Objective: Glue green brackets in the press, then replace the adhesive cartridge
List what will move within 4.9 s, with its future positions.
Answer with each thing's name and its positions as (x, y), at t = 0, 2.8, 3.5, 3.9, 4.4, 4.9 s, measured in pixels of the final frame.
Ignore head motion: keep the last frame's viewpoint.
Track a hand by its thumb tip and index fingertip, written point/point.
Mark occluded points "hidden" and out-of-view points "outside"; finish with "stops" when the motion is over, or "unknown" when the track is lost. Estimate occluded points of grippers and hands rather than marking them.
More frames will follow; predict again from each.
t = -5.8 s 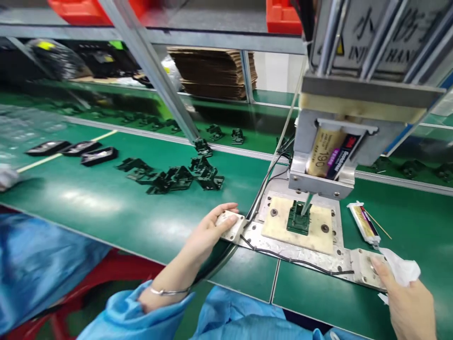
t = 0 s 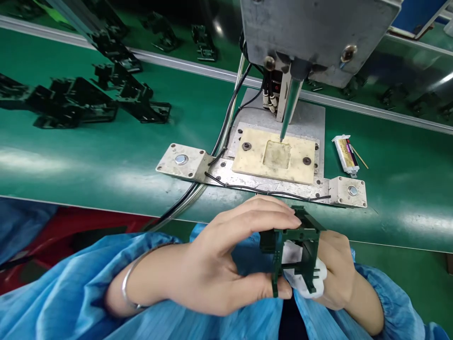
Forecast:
white wiping cloth: (304, 272) (380, 219) (371, 195) (363, 193) (367, 192) (367, 192)
green plastic bracket: hidden (269, 161) (276, 147) stops
left hand: (289, 299)/(313, 231) (279, 166)/(277, 151) (199, 140)/(199, 134) (188, 142)/(186, 139) (192, 140)/(186, 139) (193, 141)/(185, 140)
right hand: (306, 267)/(304, 283) (366, 207)/(365, 211) (353, 188)/(353, 189) (343, 185)/(347, 186) stops

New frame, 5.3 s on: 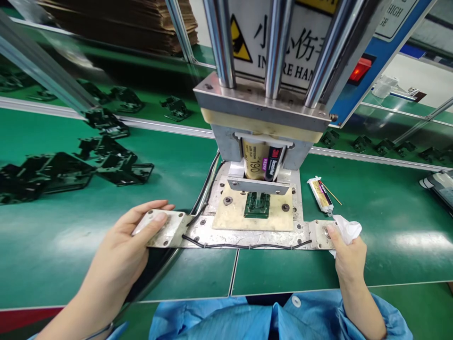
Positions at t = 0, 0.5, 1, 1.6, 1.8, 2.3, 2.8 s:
left hand: (173, 212)/(166, 204) (173, 211)/(167, 203) (172, 211)/(167, 203) (177, 213)/(167, 205) (177, 212)/(167, 205) (177, 211)/(168, 204) (231, 215)/(219, 178)

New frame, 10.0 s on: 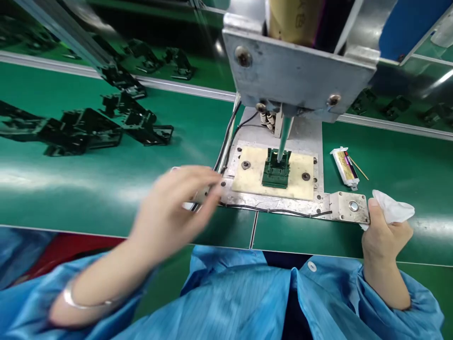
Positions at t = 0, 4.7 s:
white wiping cloth: (391, 209) (388, 230)
right hand: (370, 200)/(372, 201) (368, 223)/(380, 248)

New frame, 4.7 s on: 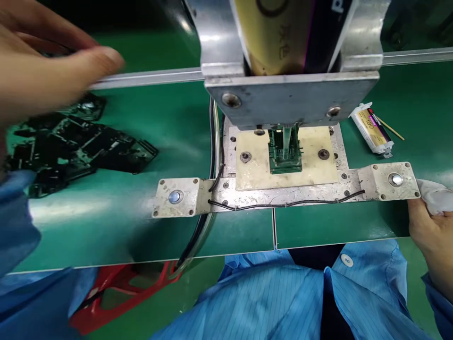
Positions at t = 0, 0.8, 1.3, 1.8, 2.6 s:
white wiping cloth: (437, 196) (431, 172) (418, 180) (450, 219) (361, 317)
green plastic bracket: (285, 151) (285, 151) (278, 163) (284, 227) (359, 313)
right hand: (408, 193)/(426, 219) (421, 176)/(415, 181) (404, 177)/(410, 182) (430, 221)/(423, 212) (385, 327)/outside

